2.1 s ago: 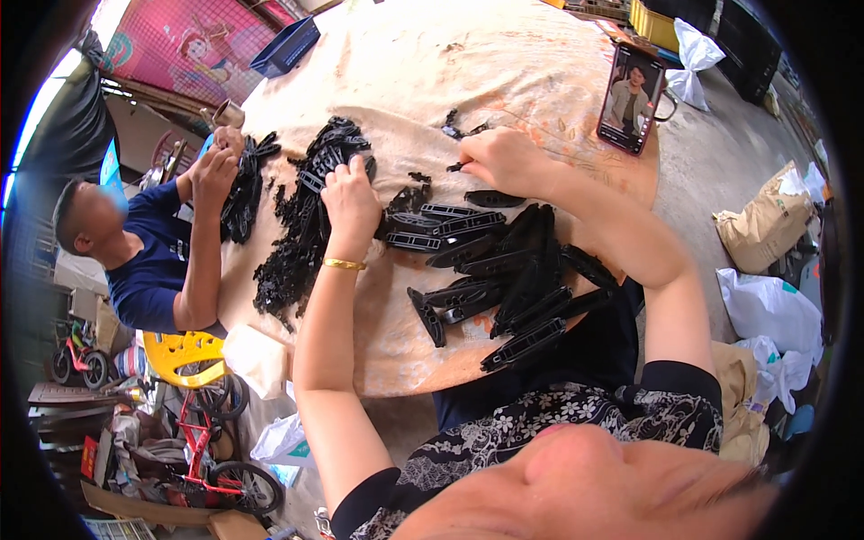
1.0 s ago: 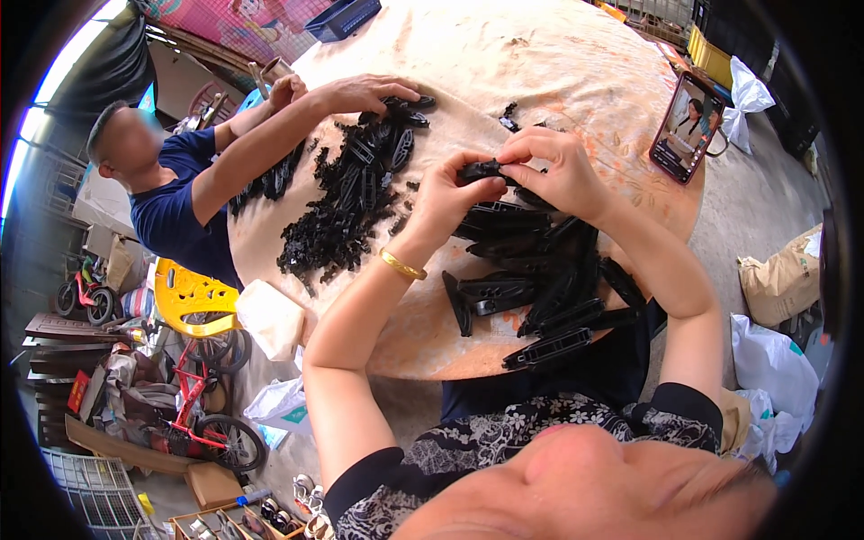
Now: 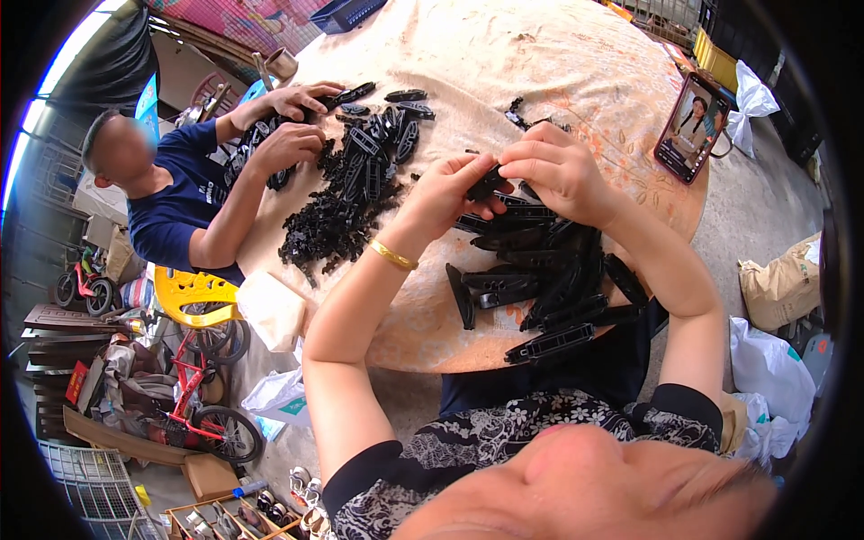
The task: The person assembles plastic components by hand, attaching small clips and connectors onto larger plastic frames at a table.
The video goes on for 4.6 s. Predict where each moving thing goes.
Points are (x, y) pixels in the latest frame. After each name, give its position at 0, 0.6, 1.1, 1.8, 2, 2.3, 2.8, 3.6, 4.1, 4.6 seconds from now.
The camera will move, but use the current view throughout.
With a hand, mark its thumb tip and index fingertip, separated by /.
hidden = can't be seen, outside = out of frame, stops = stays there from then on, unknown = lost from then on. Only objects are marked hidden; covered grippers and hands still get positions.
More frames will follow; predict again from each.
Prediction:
black oblong plastic frame: (487, 184) (504, 170) hidden hidden hidden hidden hidden hidden hidden hidden
black oblong plastic frame: hidden hidden (389, 120) (489, 165) (486, 159) (489, 161) (498, 164) hidden hidden hidden
black oblong plastic frame: hidden hidden hidden hidden hidden hidden hidden hidden (443, 137) (497, 163)
small black plastic clip: hidden hidden (544, 166) (500, 147) (499, 145) (501, 153) hidden hidden hidden hidden
small black plastic clip: hidden hidden hidden hidden hidden hidden hidden (549, 133) (542, 128) (503, 141)
left hand: (485, 155)/(504, 169) (503, 191)/(506, 159) (415, 147)/(400, 132) (508, 178)/(493, 130) (506, 172)/(506, 155) (504, 170)/(509, 163) (502, 174)/(501, 153) (389, 177)/(370, 173) (432, 130)/(438, 129) (484, 164)/(487, 144)
right hand: (524, 173)/(511, 170) (519, 168)/(509, 146) (550, 171)/(551, 163) (513, 153)/(513, 138) (510, 155)/(512, 142) (511, 160)/(512, 148) (513, 178)/(505, 156) (550, 141)/(558, 127) (554, 135)/(552, 129) (516, 149)/(509, 133)

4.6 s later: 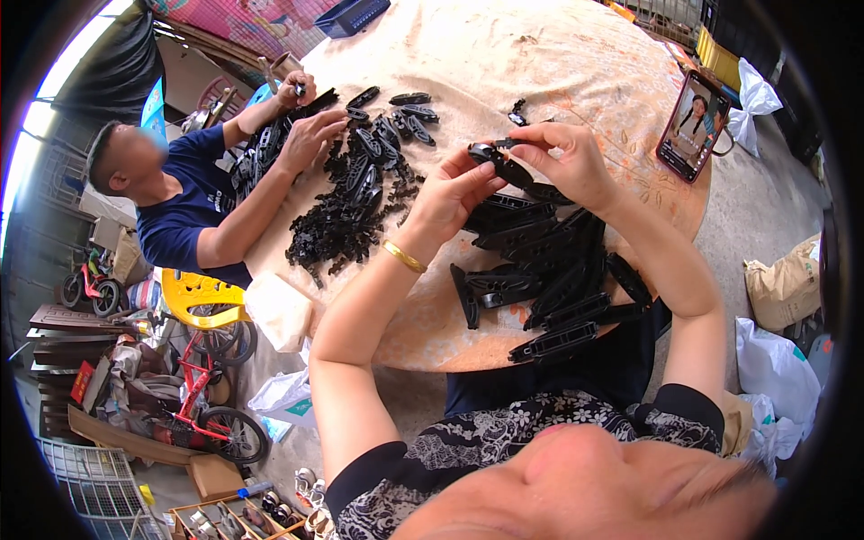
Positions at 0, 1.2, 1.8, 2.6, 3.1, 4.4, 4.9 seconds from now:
black oblong plastic frame: (501, 165) (487, 176) (551, 193) (551, 193) (551, 193) (551, 193) hidden
black oblong plastic frame: hidden hidden hidden (393, 134) (505, 169) (501, 173) (531, 218)
small black plastic clip: hidden hidden hidden (540, 132) (505, 154) hidden hidden
left hand: (488, 166)/(490, 146) (498, 185)/(505, 167) (485, 197)/(486, 178) (400, 154)/(392, 134) (489, 174)/(491, 153) (500, 189)/(496, 168) (381, 200)/(370, 183)
right hand: (518, 150)/(511, 135) (514, 185)/(504, 166) (534, 133)/(526, 123) (546, 128)/(545, 123) (518, 160)/(517, 147) (520, 153)/(515, 144) (550, 133)/(541, 124)

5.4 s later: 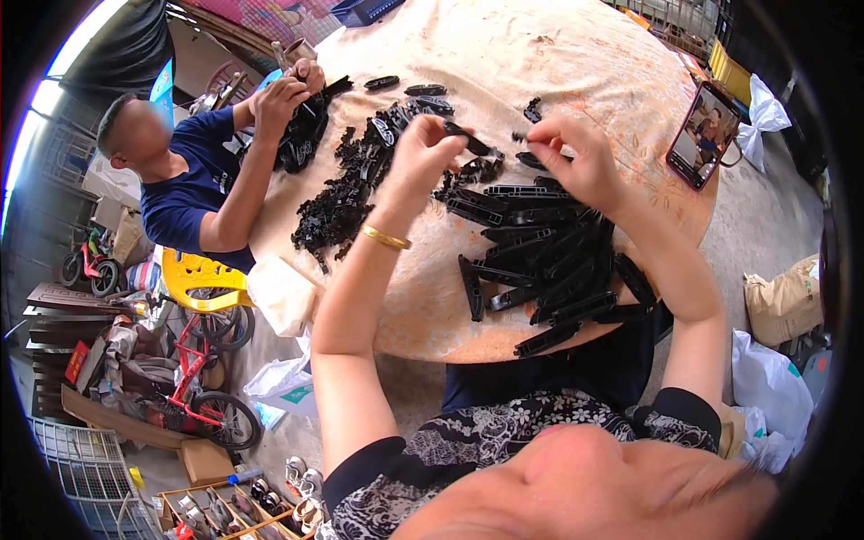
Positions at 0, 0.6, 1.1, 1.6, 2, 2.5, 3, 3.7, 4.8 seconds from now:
black oblong plastic frame: (466, 138) (507, 156) (505, 162) (509, 172) (529, 169) (582, 183) hidden hidden hidden
black oblong plastic frame: hidden hidden hidden hidden hidden (398, 118) (439, 115) (506, 153) (563, 188)
small black plastic clip: hidden hidden hidden hidden hidden (544, 125) (534, 131) (519, 146) hidden
left hand: (457, 139)/(451, 134) (506, 158)/(509, 147) (492, 146)/(515, 155) (509, 171)/(517, 173) (515, 186)/(518, 158) (403, 142)/(416, 128) (448, 126)/(437, 120) (503, 157)/(500, 138) (374, 161)/(362, 154)
right hand: (534, 144)/(537, 136) (535, 157)/(537, 150) (539, 153)/(533, 148) (536, 176)/(526, 167) (537, 178)/(526, 153) (550, 126)/(546, 118) (543, 138)/(547, 130) (531, 157)/(532, 150) (544, 139)/(536, 126)

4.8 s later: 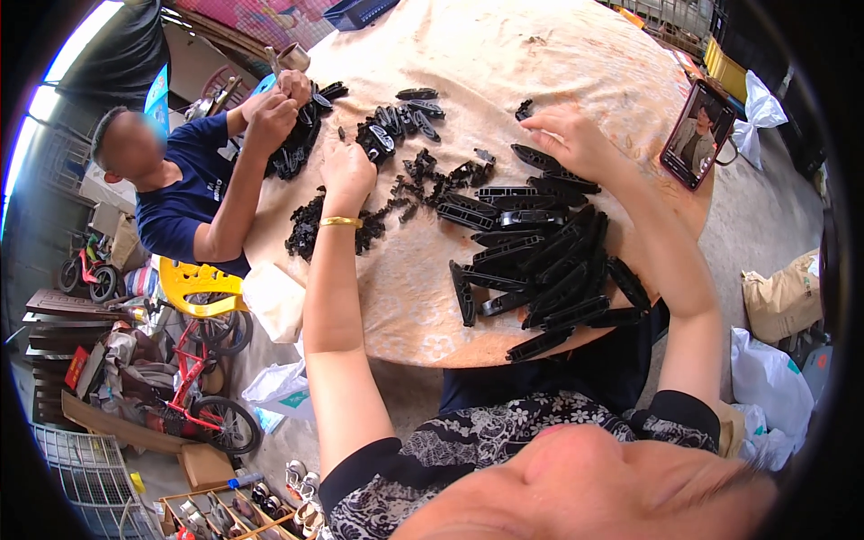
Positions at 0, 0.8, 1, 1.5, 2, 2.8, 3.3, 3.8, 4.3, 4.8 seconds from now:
black oblong plastic frame: hidden (505, 166) (501, 168) (493, 162) (514, 165) (578, 205) hidden hidden hidden hidden
black oblong plastic frame: hidden hidden hidden hidden hidden (395, 121) (425, 126) (501, 155) (495, 157) (512, 174)
small black plastic clip: hidden (523, 140) (504, 151) hidden hidden hidden hidden hidden hidden hidden
small black plastic clip: hidden hidden hidden (525, 123) (525, 123) (530, 134) (515, 132) (510, 143) hidden hidden
left hand: (368, 165)/(356, 159) (506, 175)/(503, 159) (508, 176)/(506, 159) (503, 167)/(502, 151) (505, 177)/(500, 153) (395, 148)/(399, 129) (429, 133)/(426, 114) (500, 168)/(499, 147) (496, 161)/(496, 146) (523, 191)/(514, 146)
right hand: (537, 141)/(529, 129) (531, 141)/(520, 129) (519, 157)/(510, 139) (520, 164)/(515, 152) (524, 174)/(513, 151) (538, 138)/(529, 129) (524, 134)/(518, 122) (520, 150)/(515, 136) (517, 159)/(511, 145) (529, 133)/(517, 127)

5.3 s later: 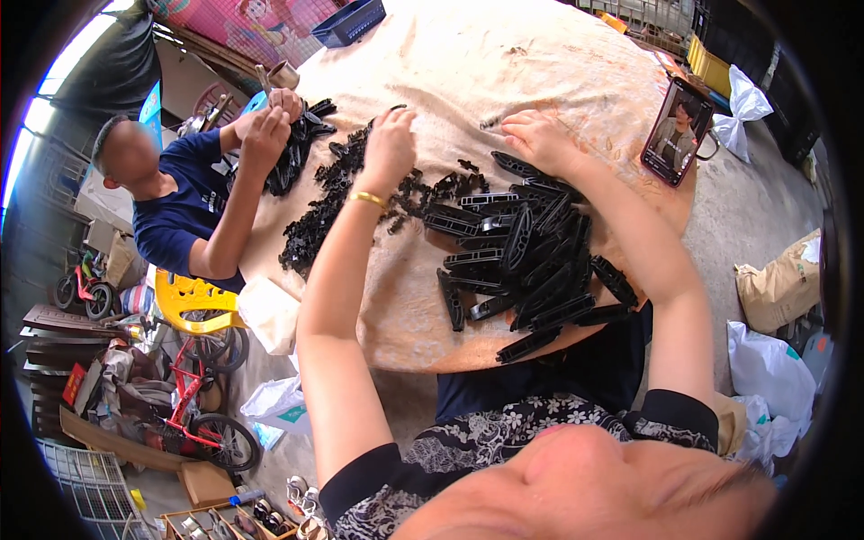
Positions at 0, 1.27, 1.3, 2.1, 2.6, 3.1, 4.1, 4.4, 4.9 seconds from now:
black oblong plastic frame: (394, 112) (439, 178) (440, 180) (462, 184) (422, 175) (434, 171) (430, 185) (431, 188) (437, 189)
small black plastic clip: (489, 124) (489, 124) (489, 124) (465, 146) (451, 160) (454, 163) hidden hidden hidden
pile of black plastic frames: (529, 262) (531, 276) (528, 277) (516, 293) stops
left hand: (416, 133)/(418, 115) (447, 181)/(446, 163) (453, 186)/(451, 168) (473, 205)/(470, 177) (441, 176)/(447, 161) (448, 184)/(451, 168) (452, 200)/(467, 180) (449, 205)/(467, 182) (460, 205)/(454, 173)
right hand: (509, 138)/(505, 129) (516, 187)/(508, 187) (518, 193)/(510, 192) (504, 110)/(493, 101) (462, 166)/(468, 154) (472, 174)/(472, 167) (481, 184)/(468, 181) (478, 186)/(465, 180) (481, 198)/(463, 175)

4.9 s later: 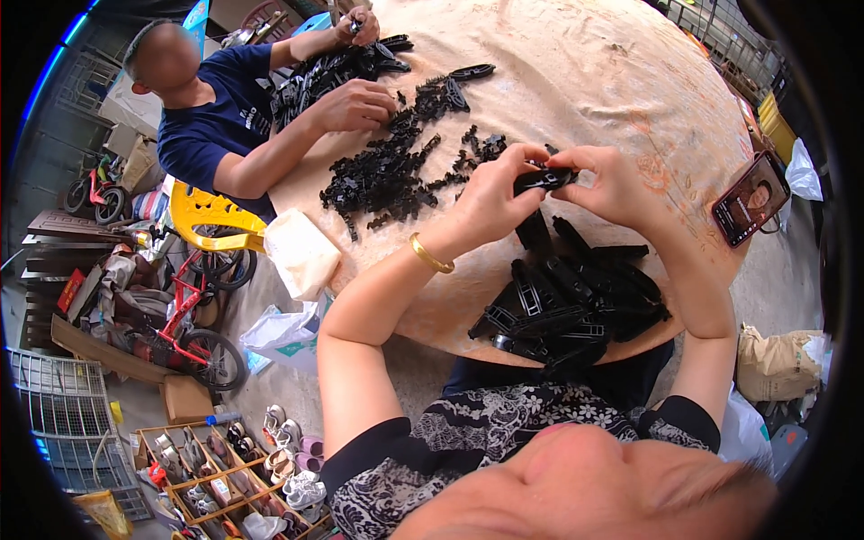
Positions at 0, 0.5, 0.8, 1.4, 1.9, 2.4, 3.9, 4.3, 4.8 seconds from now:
black oblong plastic frame: (544, 178) (551, 197) (595, 216) (595, 216) (595, 216) (595, 216) hidden hidden hidden
black oblong plastic frame: (456, 96) (456, 96) (464, 98) (480, 103) (544, 166) (541, 168) (565, 228) (576, 237) (582, 244)
small black plastic clip: hidden hidden (574, 170) (558, 152) (550, 154) (552, 148) hidden hidden hidden
pile of small black clips: (378, 178) (378, 178) (378, 178) (378, 178) (378, 178) (378, 178) (355, 180) (381, 157) (395, 157)
left hand: (541, 191)/(542, 155) (554, 212)/(558, 173) (500, 107)/(477, 99) (475, 117)/(469, 108) (535, 176)/(539, 150) (531, 159)/(539, 142) (440, 186)/(417, 154) (457, 200)/(431, 165) (492, 250)/(480, 195)
right hand: (563, 190)/(551, 161) (576, 200)/(569, 178) (567, 183)/(568, 165) (570, 149)/(564, 138) (563, 166)/(561, 156) (567, 164)/(567, 158) (586, 225)/(573, 214) (584, 227)/(583, 225) (583, 267)/(568, 238)

